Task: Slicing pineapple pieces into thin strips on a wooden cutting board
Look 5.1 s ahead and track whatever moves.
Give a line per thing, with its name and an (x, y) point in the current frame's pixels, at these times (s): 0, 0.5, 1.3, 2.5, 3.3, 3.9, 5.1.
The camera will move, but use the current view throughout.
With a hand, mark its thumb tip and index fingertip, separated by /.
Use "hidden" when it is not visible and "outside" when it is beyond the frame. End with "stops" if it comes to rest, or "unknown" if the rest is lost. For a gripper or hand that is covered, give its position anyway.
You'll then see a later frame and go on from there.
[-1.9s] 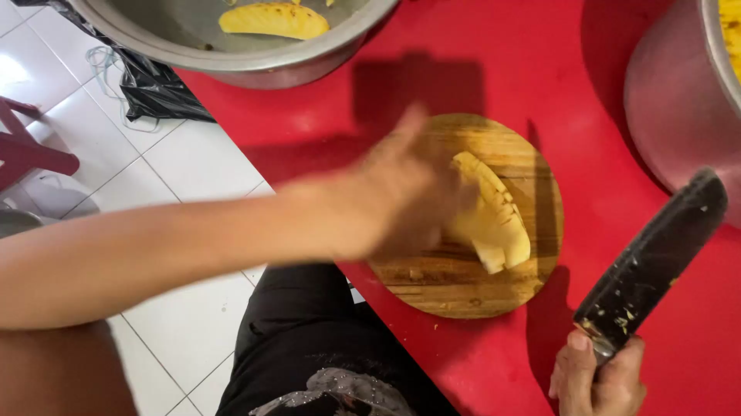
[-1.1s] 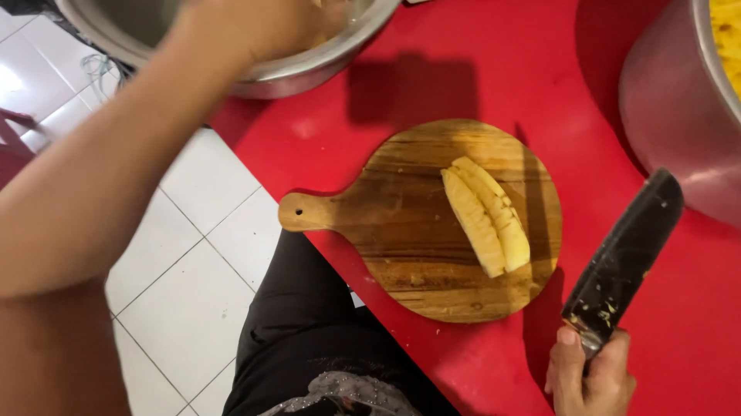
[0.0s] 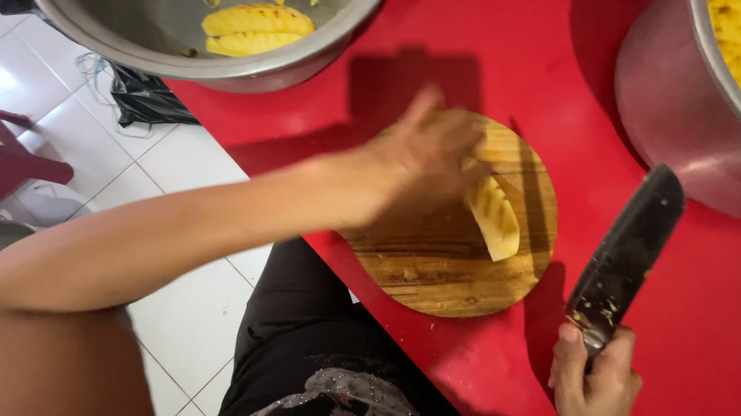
kitchen knife: (622, 261) (611, 258) (575, 257) (508, 243) (509, 251) (508, 253) (506, 242)
peeled pineapple wedge: (492, 210) (492, 210) (504, 216) (475, 210) (461, 210) stops
peeled pineapple wedge: (465, 168) (274, 7) (289, 22) stops
left hand: (493, 170)/(487, 152) (255, 11)/(243, 2) (458, 207)/(479, 179) (445, 235)/(448, 209) (439, 240)/(435, 215) (442, 235)/(439, 207) (440, 230)/(434, 214)
right hand: (570, 325)/(581, 337) (567, 324)/(572, 331) (548, 332)/(568, 330) (529, 324)/(548, 301) (528, 341)/(558, 342) (517, 347)/(564, 345) (520, 337)/(554, 338)

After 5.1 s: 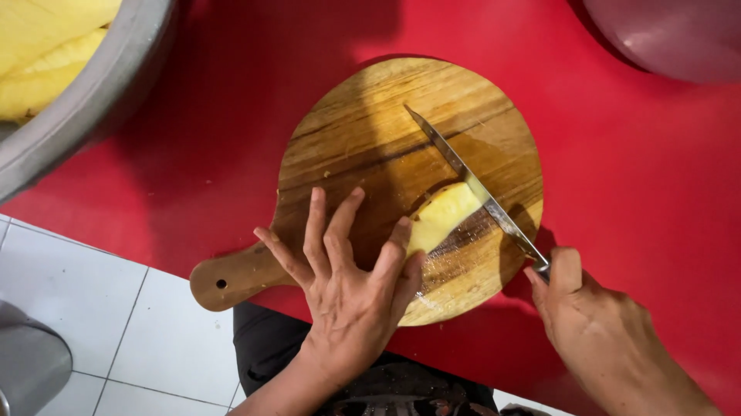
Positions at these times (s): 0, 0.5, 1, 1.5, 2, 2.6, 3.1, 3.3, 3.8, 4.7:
kitchen knife: (482, 194) (451, 159) (478, 182) (478, 195) (455, 152) (475, 192) (472, 188) (449, 160) (471, 182) (437, 156)
right hand: (525, 293)/(560, 286) (503, 250)/(529, 246) (528, 279)/(558, 278) (524, 289)/(552, 288) (497, 240)/(527, 236) (526, 299)/(555, 293) (518, 289)/(544, 283) (501, 256)/(533, 254) (525, 280)/(554, 279) (489, 250)/(519, 251)

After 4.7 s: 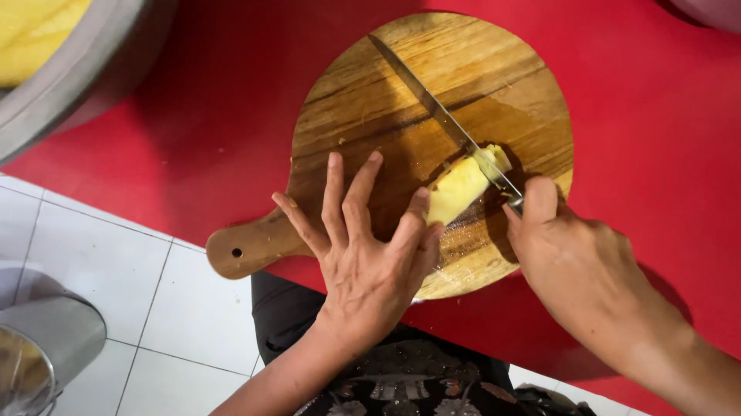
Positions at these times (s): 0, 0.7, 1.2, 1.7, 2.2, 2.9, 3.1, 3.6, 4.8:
kitchen knife: (452, 127) (484, 164) (454, 133) (483, 165) (481, 167) (473, 146) (475, 167) (457, 151) (448, 150)
right hand: (504, 227)/(537, 227) (535, 278)/(566, 273) (504, 232)/(536, 233) (539, 276)/(570, 268) (530, 287)/(555, 269) (526, 251)/(562, 253) (527, 271)/(559, 266) (509, 252)/(531, 258) (500, 254)/(527, 248)

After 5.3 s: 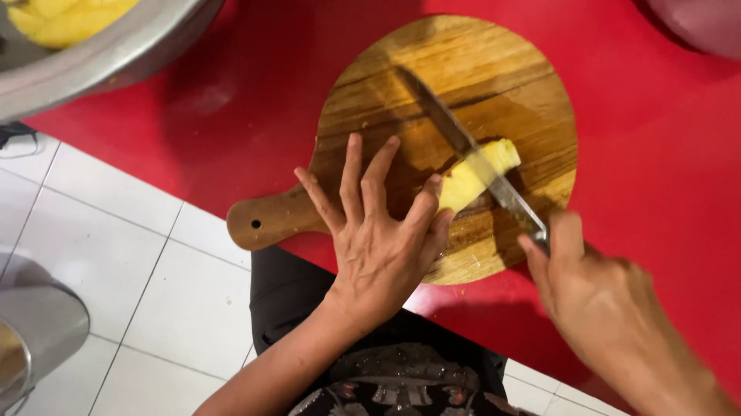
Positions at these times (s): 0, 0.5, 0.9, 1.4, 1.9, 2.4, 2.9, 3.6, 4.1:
kitchen knife: (477, 159) (483, 188) (456, 158) (477, 181) (477, 182) (455, 148) (478, 186) (446, 151) (473, 186)
left hand: (444, 202)/(433, 196) (443, 201)/(432, 191) (447, 201)/(435, 186) (447, 203)/(408, 212) (451, 198)/(413, 213) (447, 205)/(408, 220) (448, 201)/(408, 219) (450, 208)/(413, 222) (446, 202)/(412, 224)
right hand: (524, 254)/(555, 253) (529, 288)/(569, 280) (507, 242)/(535, 244) (530, 274)/(555, 259) (523, 281)/(546, 282) (505, 241)/(535, 235) (524, 287)/(552, 281) (497, 242)/(528, 237) (526, 291)/(547, 276)

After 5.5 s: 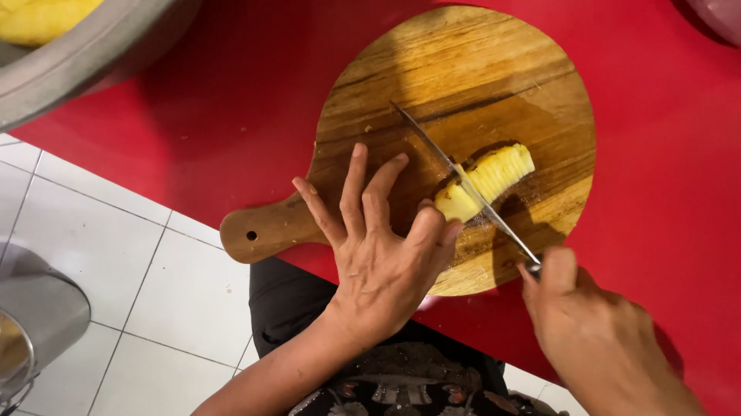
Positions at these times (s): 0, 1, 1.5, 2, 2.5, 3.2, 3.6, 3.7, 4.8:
kitchen knife: (471, 191) (475, 196) (434, 156) (469, 196) (443, 169) (433, 165) (457, 155) (464, 160) (473, 199)
left hand: (459, 213)/(423, 230) (454, 210)/(423, 237) (457, 213)/(428, 225) (448, 213)/(419, 236) (452, 208)/(427, 226) (429, 252)/(409, 233) (449, 233)/(420, 207) (457, 231)/(422, 204) (429, 243)/(408, 244)
right hand: (519, 294)/(547, 299) (525, 297)/(553, 300) (491, 249)/(524, 245) (522, 286)/(551, 288) (500, 270)/(521, 268) (503, 244)/(534, 251) (512, 248)/(546, 244) (513, 254)/(549, 250) (527, 295)/(553, 291)

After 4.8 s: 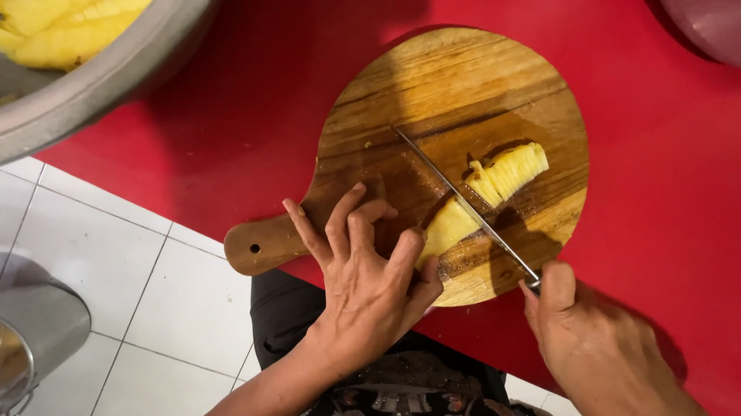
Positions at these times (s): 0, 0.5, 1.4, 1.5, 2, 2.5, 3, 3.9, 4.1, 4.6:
kitchen knife: (471, 210) (449, 181) (441, 183) (439, 179) (448, 209) (439, 189) (447, 204) (421, 179) (440, 183) (445, 213)
left hand: (428, 255)/(408, 257) (436, 252)/(406, 248) (427, 251)/(403, 251) (429, 251)/(404, 250) (431, 253)/(402, 249) (423, 246)/(406, 243) (419, 249)/(401, 250) (417, 251)/(408, 243) (419, 251)/(406, 248) (421, 247)/(405, 240)
right hand: (526, 305)/(550, 301) (502, 267)/(535, 267) (501, 268)/(528, 266) (495, 268)/(526, 264) (514, 291)/(544, 291) (497, 272)/(523, 271) (504, 288)/(535, 289) (483, 264)/(513, 259) (500, 269)/(533, 274) (503, 291)/(531, 293)

